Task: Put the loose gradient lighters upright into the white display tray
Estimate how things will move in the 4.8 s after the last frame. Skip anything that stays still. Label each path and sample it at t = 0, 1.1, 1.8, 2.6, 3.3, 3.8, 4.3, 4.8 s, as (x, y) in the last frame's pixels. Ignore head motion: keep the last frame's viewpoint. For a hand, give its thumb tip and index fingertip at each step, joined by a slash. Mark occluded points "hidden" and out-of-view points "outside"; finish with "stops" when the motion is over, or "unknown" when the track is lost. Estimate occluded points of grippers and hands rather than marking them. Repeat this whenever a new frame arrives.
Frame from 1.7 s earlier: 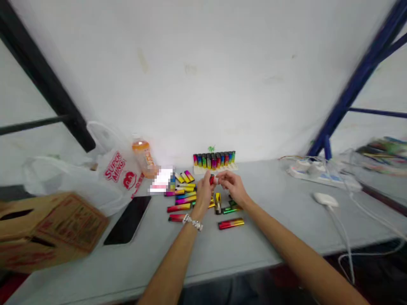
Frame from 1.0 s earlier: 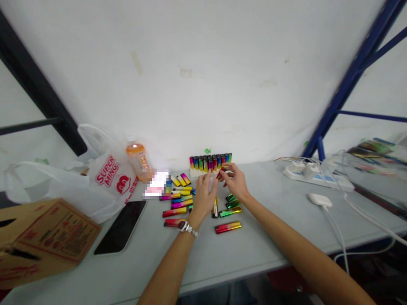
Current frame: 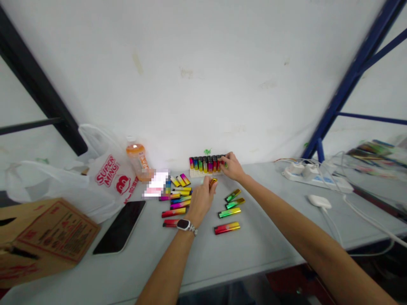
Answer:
yellow-silver gradient lighter: (213, 182) (207, 179) (206, 185) (213, 186) (216, 168) stops
blue-yellow gradient lighter: hidden hidden hidden hidden (205, 193) (207, 192) (212, 190) (208, 181)
left hand: (216, 184)/(214, 184) (213, 176)/(212, 181) (211, 180)/(209, 193) unknown
right hand: (221, 165)/(218, 161) (223, 177)/(220, 177) (222, 179)/(219, 179) (214, 181)/(216, 180) (217, 165)/(215, 165) (218, 170)/(215, 160) (217, 190)/(214, 183) (211, 191)/(213, 194)

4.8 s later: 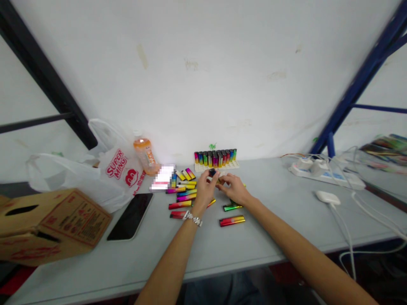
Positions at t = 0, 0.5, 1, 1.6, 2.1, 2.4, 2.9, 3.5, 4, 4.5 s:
blue-yellow gradient lighter: (214, 175) (210, 179) (210, 180) (220, 180) (210, 161) stops
green-yellow gradient lighter: hidden hidden hidden hidden (207, 198) (207, 196) (206, 193) (211, 170) (202, 171) (206, 178)
left hand: (219, 172)/(219, 173) (217, 173)/(214, 186) (216, 176)/(215, 186) (215, 173)/(221, 180) (216, 198)/(209, 196) (213, 198)/(208, 193) (210, 194)/(205, 194) (217, 172)/(213, 174) (208, 169)/(208, 174) (202, 171)/(206, 187)
right hand: (216, 185)/(218, 188) (223, 178)/(224, 189) (222, 179)/(223, 187) (219, 176)/(218, 174) (211, 159)/(208, 159) (210, 160)/(207, 161) (214, 172)/(212, 163) (219, 172)/(219, 180) (219, 176)/(218, 181) (217, 177)/(217, 183)

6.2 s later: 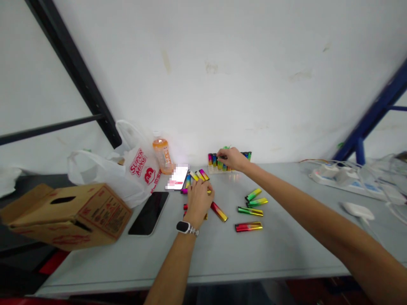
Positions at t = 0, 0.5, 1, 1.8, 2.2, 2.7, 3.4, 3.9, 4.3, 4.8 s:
blue-yellow gradient lighter: hidden hidden (211, 190) (220, 190) (223, 201) (223, 186) (220, 183) (219, 185) (230, 186) (224, 163)
left hand: (211, 190)/(211, 190) (211, 195)/(213, 191) (209, 195)/(214, 192) (221, 191)/(219, 189) (219, 183)/(220, 184) (215, 176)/(215, 175) (226, 176)/(226, 189) (225, 179)/(221, 192) (228, 180)/(229, 195) (222, 192)/(225, 186)
right hand: (219, 160)/(217, 158) (219, 161)/(217, 160) (220, 161)/(217, 156) (232, 179)/(228, 177) (227, 194)/(222, 185) (227, 189)/(230, 190) (239, 173)/(237, 179) (235, 176)/(233, 185) (227, 185)/(227, 182) (224, 162)/(223, 162)

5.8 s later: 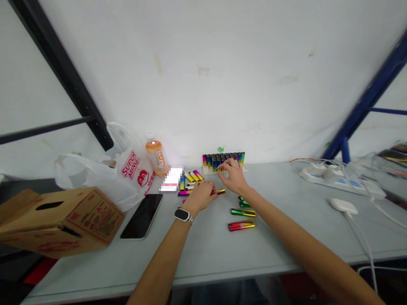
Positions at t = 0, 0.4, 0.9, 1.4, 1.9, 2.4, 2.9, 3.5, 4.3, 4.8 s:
red-gold gradient lighter: (219, 191) (215, 178) (215, 178) (210, 184) (212, 184) (214, 184) (204, 163) stops
left hand: (218, 193)/(215, 192) (222, 177)/(220, 179) (223, 176)/(219, 181) (216, 179)/(213, 191) (217, 180)/(215, 191) (212, 175)/(217, 190) (198, 190)/(201, 185) (207, 184)/(209, 181) (211, 179)/(212, 176) (213, 175)/(211, 178)
right hand: (219, 172)/(218, 169) (223, 177)/(218, 182) (234, 172)/(224, 178) (231, 173)/(222, 183) (225, 177)/(221, 185) (213, 181)/(214, 178) (205, 158)/(203, 158) (204, 158)/(203, 159) (203, 156)/(201, 157) (206, 159)/(205, 158)

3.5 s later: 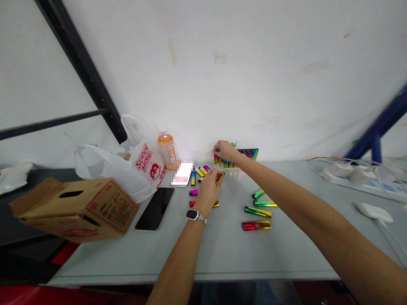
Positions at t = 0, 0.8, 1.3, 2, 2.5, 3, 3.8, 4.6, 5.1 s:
yellow-silver gradient lighter: (220, 177) (222, 173) (220, 173) (238, 235) (238, 235) (240, 237) (237, 201) (237, 204) (237, 204)
red-gold gradient lighter: (256, 225) (256, 225) (256, 225) (256, 225) (256, 225) (253, 220) (239, 196) stops
green-yellow gradient lighter: (265, 203) (265, 203) (265, 203) (265, 203) (265, 203) hidden hidden (239, 169) (246, 176)
green-yellow gradient lighter: (258, 194) (258, 194) (258, 194) (258, 194) (258, 194) (248, 186) (236, 177) (246, 177) (254, 178)
magenta-yellow gradient lighter: (201, 189) (201, 189) (201, 189) (201, 189) (201, 189) (201, 189) (197, 189) (193, 189) (193, 189)
red-gold gradient lighter: (193, 203) (193, 203) (193, 203) (193, 203) (193, 203) (193, 203) (206, 196) hidden hidden
left hand: (220, 180)/(222, 177) (224, 175)/(226, 172) (227, 170)/(224, 174) (227, 171)/(227, 176) (218, 169)/(221, 173) (237, 199)/(235, 189) (228, 179)/(225, 174) (215, 174)/(221, 174) (218, 176)/(224, 177)
right hand: (216, 153)/(215, 154) (215, 151)/(213, 152) (219, 154)/(218, 153) (230, 185)/(229, 184) (227, 192)/(231, 187) (244, 188)/(244, 181) (235, 179)/(236, 175) (234, 172)/(232, 174) (237, 173)/(240, 186)

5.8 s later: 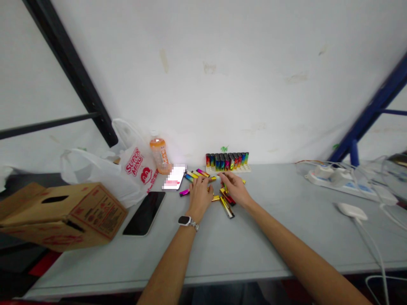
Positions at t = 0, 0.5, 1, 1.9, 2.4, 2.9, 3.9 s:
green-yellow gradient lighter: (223, 175) (212, 163) (211, 163) (213, 162) (213, 162) (213, 162) hidden
yellow-silver gradient lighter: (212, 179) (212, 179) (212, 179) (211, 172) (219, 175) (229, 178) (209, 161)
left hand: (211, 186)/(212, 181) (208, 186)/(209, 183) (208, 186)/(209, 182) (195, 181)/(199, 178) (201, 178)/(205, 177) (202, 179)/(207, 179) (203, 184)/(206, 184)
right hand: (221, 175)/(217, 177) (210, 158)/(210, 157) (210, 159)/(211, 159) (213, 178)/(211, 177) unknown

